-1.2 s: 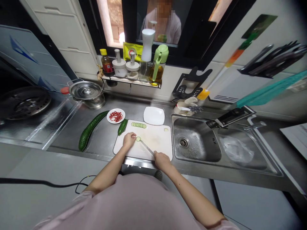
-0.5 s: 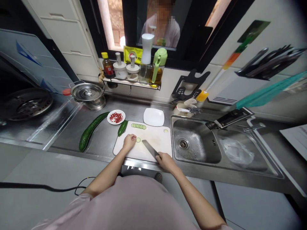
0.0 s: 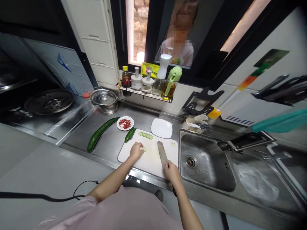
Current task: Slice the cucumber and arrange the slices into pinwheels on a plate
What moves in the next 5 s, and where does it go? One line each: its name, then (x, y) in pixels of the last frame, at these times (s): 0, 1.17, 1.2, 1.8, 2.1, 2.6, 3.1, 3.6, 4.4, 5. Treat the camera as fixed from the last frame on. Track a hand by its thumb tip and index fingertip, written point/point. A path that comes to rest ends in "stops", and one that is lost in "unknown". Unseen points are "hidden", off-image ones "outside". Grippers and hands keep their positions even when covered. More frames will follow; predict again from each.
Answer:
kitchen knife: (163, 155) (161, 153) (161, 153) (161, 153) (161, 153) (161, 153) (159, 152) (154, 157) stops
cucumber slice: (144, 149) (131, 150) (131, 150) (130, 151) (130, 151) (130, 151) hidden hidden hidden hidden
cucumber slice: (151, 137) (151, 137) (151, 137) (151, 137) (151, 137) (151, 139) (145, 149) stops
left hand: (142, 150)/(142, 148) (128, 150)/(129, 149) (127, 150)/(129, 149) (143, 143)/(144, 140) (150, 138)/(150, 135) (149, 138)/(150, 138) (143, 148)/(143, 148) stops
right hand: (166, 162)/(165, 166) (164, 161)/(164, 163) (164, 161)/(164, 163) (164, 161)/(164, 162) (164, 161)/(164, 163) (164, 161)/(164, 163) (163, 161)/(163, 163) (161, 166)/(160, 168) stops

